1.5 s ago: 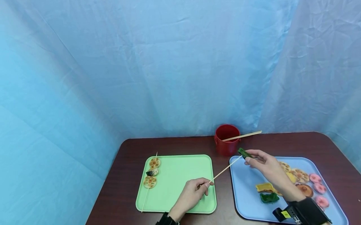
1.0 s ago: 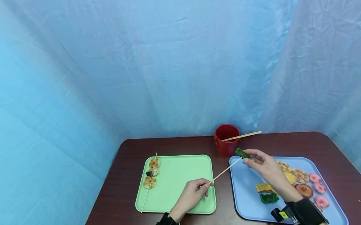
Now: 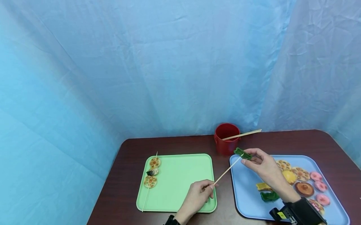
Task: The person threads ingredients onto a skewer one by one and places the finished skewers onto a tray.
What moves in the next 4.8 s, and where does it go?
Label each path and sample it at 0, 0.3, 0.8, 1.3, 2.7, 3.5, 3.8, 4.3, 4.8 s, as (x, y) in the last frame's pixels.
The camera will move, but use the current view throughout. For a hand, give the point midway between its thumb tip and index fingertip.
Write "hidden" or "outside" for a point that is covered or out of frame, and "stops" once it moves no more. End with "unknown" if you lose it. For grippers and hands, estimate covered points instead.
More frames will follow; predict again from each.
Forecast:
wooden skewer: (223, 174) (224, 173) (224, 171) (226, 168) (229, 165) (228, 165) (222, 165) (216, 165) (215, 165)
green pepper piece: (243, 154) (240, 156) (240, 155) (243, 154) (232, 163) (224, 170) (217, 170) (211, 171) (211, 170)
left hand: (217, 186) (217, 185) (217, 182) (220, 180) (223, 177) (222, 177) (215, 178) (210, 179) (209, 178)
right hand: (244, 155) (244, 153) (244, 153) (246, 152) (235, 160) (234, 163) (250, 166) (262, 179) (264, 182)

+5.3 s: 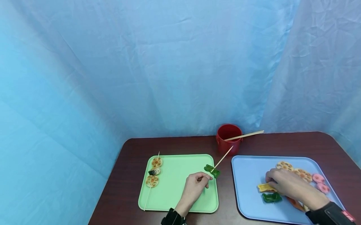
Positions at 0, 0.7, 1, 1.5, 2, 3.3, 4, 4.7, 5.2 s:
wooden skewer: (217, 165) (216, 166) (218, 170) (223, 174) (224, 174) (227, 171) (227, 170) (227, 171) (220, 167)
green pepper piece: (212, 171) (212, 172) (214, 175) (218, 179) (219, 180) (222, 177) (223, 176) (223, 176) (215, 173)
yellow pepper piece: (266, 187) (258, 169) (253, 163) (247, 156) (245, 155) (235, 162) (229, 167) (228, 170) (221, 167)
left hand: (211, 178) (210, 179) (212, 182) (215, 186) (216, 187) (221, 183) (222, 181) (222, 182) (214, 181)
right hand: (267, 183) (261, 168) (257, 162) (253, 155) (251, 154) (241, 157) (234, 164) (233, 166) (248, 166)

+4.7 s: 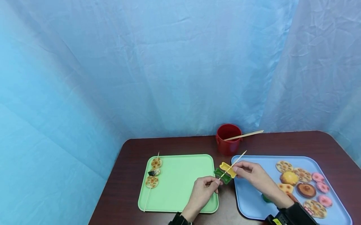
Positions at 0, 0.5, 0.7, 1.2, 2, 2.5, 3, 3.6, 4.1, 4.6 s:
wooden skewer: (227, 171) (220, 167) (217, 166) (215, 166) (214, 166) (214, 165) (215, 167) (222, 173) (224, 175) (224, 175)
green pepper piece: (223, 176) (215, 173) (212, 172) (210, 172) (209, 171) (209, 172) (210, 173) (216, 178) (218, 180) (218, 180)
yellow pepper piece: (228, 170) (221, 167) (218, 166) (216, 165) (215, 165) (215, 165) (216, 167) (223, 173) (225, 175) (225, 175)
green pepper piece: (267, 199) (267, 199) (267, 199) (267, 199) (270, 197) (264, 185) (257, 172) (247, 162) (245, 158) (245, 156)
left hand: (222, 182) (214, 181) (211, 180) (210, 179) (209, 178) (209, 178) (210, 181) (214, 185) stops
right hand: (233, 166) (248, 166) (253, 172) (267, 186) (270, 193) (267, 185) (261, 171) (250, 159) (248, 154) (248, 153)

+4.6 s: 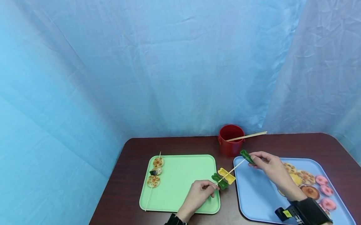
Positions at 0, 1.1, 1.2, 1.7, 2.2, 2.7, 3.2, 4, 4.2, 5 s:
wooden skewer: (226, 176) (226, 175) (226, 175) (227, 174) (228, 173) (223, 170) (199, 162) (175, 170) (173, 176) hidden
green pepper piece: (220, 181) (220, 180) (220, 180) (222, 179) (223, 178) (217, 175) (195, 167) (175, 171) (173, 174) hidden
yellow pepper piece: (227, 176) (227, 175) (227, 175) (228, 173) (230, 172) (224, 170) (200, 161) (177, 164) (175, 167) hidden
green pepper piece: (248, 157) (244, 157) (243, 158) (241, 161) (236, 165) (229, 163) (204, 154) (178, 156) (176, 160) hidden
left hand: (217, 188) (218, 187) (218, 187) (219, 186) (222, 184) (216, 181) (195, 174) (177, 181) (174, 184) unknown
right hand: (251, 154) (248, 156) (248, 156) (245, 158) (238, 162) (237, 160) (240, 161) stops

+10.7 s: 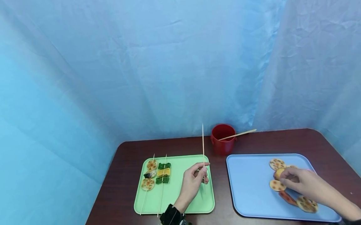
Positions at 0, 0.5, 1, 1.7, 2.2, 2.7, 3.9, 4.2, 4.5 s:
wooden skewer: (204, 154) (205, 156) (206, 157) (205, 158) (208, 163) (211, 169) (219, 178) (219, 176) (219, 175)
orange-brown sausage piece: (288, 198) (288, 198) (286, 195) (286, 183) (267, 164) (252, 161) (243, 155) stops
left hand: (209, 166) (209, 169) (210, 170) (208, 170) (209, 175) (211, 180) (215, 185) (213, 183) (212, 183)
right hand: (280, 181) (285, 193) (282, 197) (280, 185) (262, 163) (248, 155) (242, 150) stops

